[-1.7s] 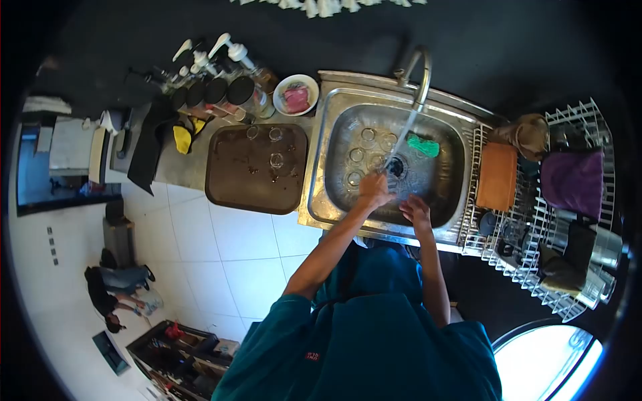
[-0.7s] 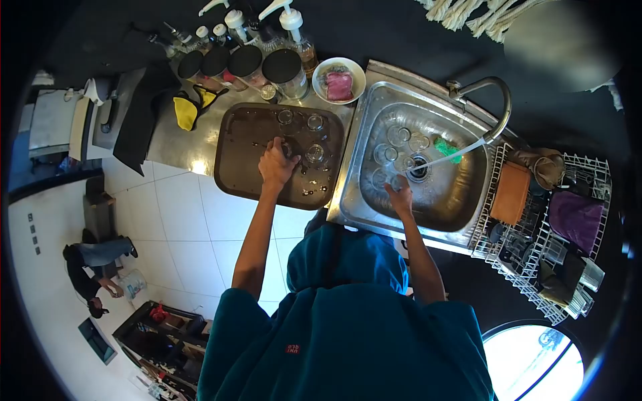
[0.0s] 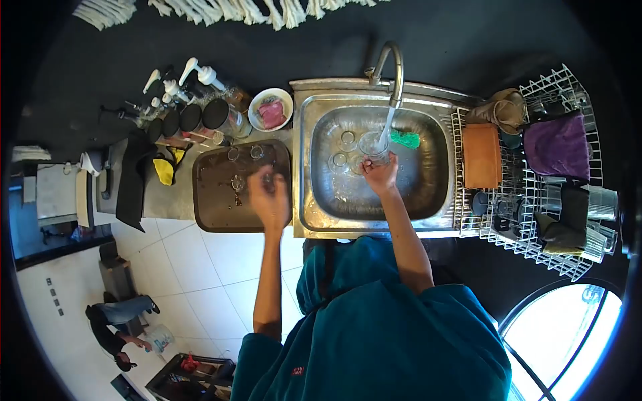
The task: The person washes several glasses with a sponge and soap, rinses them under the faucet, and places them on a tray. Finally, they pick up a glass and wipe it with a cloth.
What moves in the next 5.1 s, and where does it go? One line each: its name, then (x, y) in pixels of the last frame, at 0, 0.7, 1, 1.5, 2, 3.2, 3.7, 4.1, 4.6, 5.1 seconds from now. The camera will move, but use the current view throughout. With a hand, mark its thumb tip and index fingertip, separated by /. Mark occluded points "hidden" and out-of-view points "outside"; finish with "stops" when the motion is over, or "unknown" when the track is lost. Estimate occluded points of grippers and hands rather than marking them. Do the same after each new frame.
small clear glass: (373, 147) (374, 154) (376, 155) (374, 156) (375, 148) (371, 149) (385, 143) (365, 161) (351, 191) (232, 225)
left hand: (281, 178)/(268, 168) (380, 165)/(365, 139) (382, 169)/(371, 143) (387, 165)/(370, 146) (379, 162)/(364, 145) (387, 159)/(372, 135) (375, 167)/(357, 141) (376, 170)/(355, 144) (358, 201)/(345, 182) (242, 224)/(225, 216)
right hand: (392, 152)/(374, 151) (398, 154)/(383, 149) (397, 152)/(381, 152) (385, 163)/(389, 153) (370, 159)/(386, 134) (393, 144)/(375, 145) (377, 153)/(394, 127) (376, 158)/(385, 144) (371, 187)/(376, 181) (353, 171)/(360, 153)

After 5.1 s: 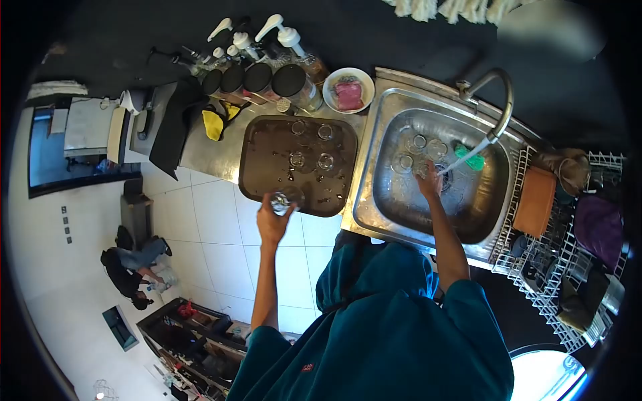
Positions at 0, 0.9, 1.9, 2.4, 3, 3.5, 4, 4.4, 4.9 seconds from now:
small clear glass: (282, 203) (260, 135) stops
small clear glass: (424, 168) (446, 167) (452, 177) (458, 181) (444, 166) (368, 99) (370, 140) (405, 183) (428, 200)
left hand: (294, 206)/(278, 193) (272, 138)/(256, 127) (431, 207)/(428, 189) (415, 211)/(413, 196) (347, 202)/(348, 189) (301, 190)/(303, 178) (307, 183)/(310, 168) (329, 208)/(335, 193) (327, 205)/(333, 193)
right hand: (414, 176)/(426, 160) (458, 174)/(442, 165) (443, 184)/(459, 174) (469, 180)/(459, 172) (455, 173)/(442, 161) (387, 97)/(374, 97) (390, 135)/(371, 130) (422, 181)/(411, 178) (419, 197)/(439, 195)

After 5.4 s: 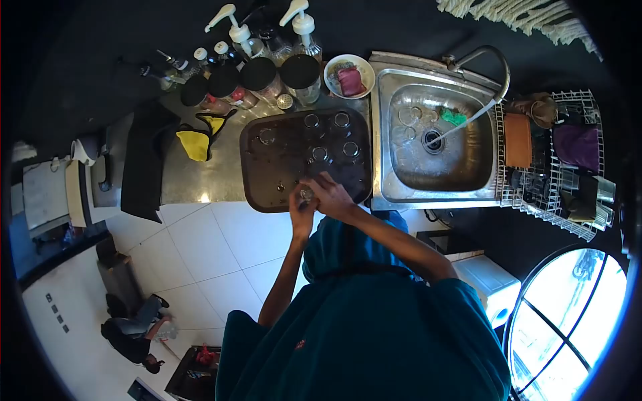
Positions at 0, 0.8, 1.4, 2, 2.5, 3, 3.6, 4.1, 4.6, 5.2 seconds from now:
small clear glass: (306, 194) (289, 158) stops
small clear glass: (404, 134) (404, 134) (429, 131) (454, 135) (454, 140) (458, 134) (461, 130) (440, 165) (400, 176) (261, 172)
left hand: (316, 196)/(303, 185) (294, 159)/(285, 155) (380, 181)/(372, 173) (434, 178)/(430, 169) (429, 185)/(424, 176) (428, 186)/(424, 176) (426, 188)/(421, 179) (447, 181)/(431, 159) (410, 184)/(394, 164) (270, 176)/(252, 165)
right hand: (315, 201)/(304, 180) (407, 153)/(419, 135) (434, 137)/(431, 132) (467, 133)/(452, 129) (467, 136)/(451, 135) (471, 138)/(463, 129) (458, 141)/(465, 125) (452, 155)/(433, 157) (417, 160)/(393, 165) (418, 174)/(410, 170)

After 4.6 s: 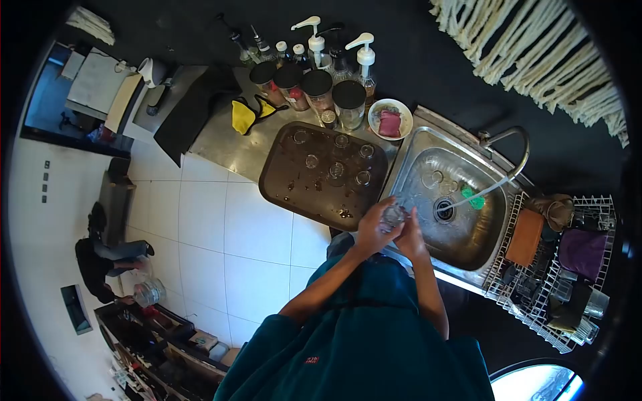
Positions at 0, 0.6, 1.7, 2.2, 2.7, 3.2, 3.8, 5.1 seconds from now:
small clear glass: (394, 216) (281, 161) (289, 149) stops
small clear glass: (432, 179) (432, 179) (432, 179) (436, 197) (452, 211) (456, 205) (462, 212) (462, 208)
left hand: (400, 224)/(391, 199) (287, 167)/(277, 151) (287, 171)/(272, 154) (380, 225)/(382, 214) (430, 240)/(431, 230) (426, 246)/(426, 235) (445, 240)/(444, 223) (451, 231)/(448, 207)
right hand: (415, 208)/(393, 206) (413, 224)/(409, 221) (426, 192)/(442, 184) (443, 199)/(443, 201) (463, 220)/(453, 215) (469, 215)/(463, 209) (464, 227)/(470, 207) (476, 212)/(468, 204)

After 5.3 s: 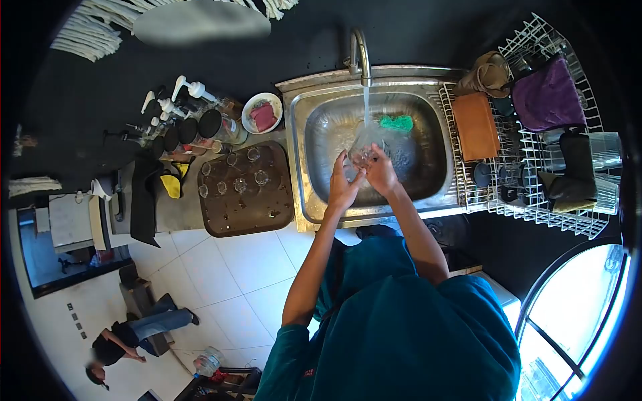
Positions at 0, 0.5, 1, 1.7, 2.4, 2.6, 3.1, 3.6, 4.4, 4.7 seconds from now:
small clear glass: (363, 152) (338, 179) (277, 221) (209, 216) stops
small clear glass: hidden hidden (358, 129) (361, 148) (360, 135) (356, 138) (334, 155) (344, 168) (327, 169) (324, 161)
left hand: (363, 171)/(344, 151) (348, 185)/(328, 168) (288, 222)/(268, 216) (217, 210)/(206, 211) (211, 205)/(202, 197) (271, 200)/(273, 186) (338, 151)/(331, 145) (359, 169)/(342, 162) (346, 174)/(324, 158) (339, 157)/(325, 147)
right hand: (374, 145)/(361, 146) (355, 170)/(345, 177) (360, 139)/(359, 121) (372, 147)/(365, 151) (362, 136)/(372, 137) (348, 142)/(368, 137) (347, 169)/(354, 169) (370, 78)/(367, 80) (374, 61)/(373, 56) (370, 132)/(367, 130)

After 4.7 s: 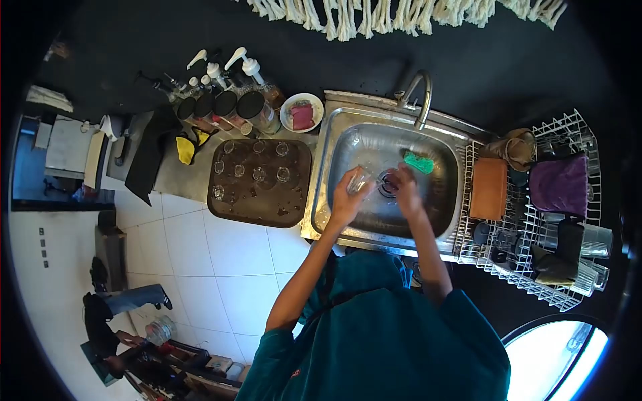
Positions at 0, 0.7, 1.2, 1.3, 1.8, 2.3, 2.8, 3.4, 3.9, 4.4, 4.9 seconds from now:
small clear glass: (358, 181) (426, 197) (373, 192) (351, 201) (183, 247) (159, 255) (142, 220) (130, 184) (129, 171) hidden hidden
yellow and grey cloth: (187, 148) (187, 148) (187, 148) (187, 148) (187, 148) (187, 148) (186, 145) (168, 144) (97, 177) (117, 175) (105, 180)
left hand: (372, 183)/(360, 168) (353, 209)/(349, 201) (339, 210)/(339, 198) (317, 210)/(325, 200) (173, 249)/(183, 239) (151, 260)/(158, 250) (137, 220)/(142, 214) (120, 183)/(131, 178) (122, 172)/(130, 166) (112, 176)/(120, 168) (112, 192)/(115, 178)
right hand: (402, 168)/(398, 164) (423, 191)/(428, 190) (365, 197)/(373, 185) (337, 204)/(354, 189) (184, 259)/(186, 236) (179, 203)/(184, 199) (185, 156)/(201, 151) (164, 157)/(168, 156) (104, 207)/(101, 196) (106, 186)/(105, 176) (97, 197)/(107, 185)

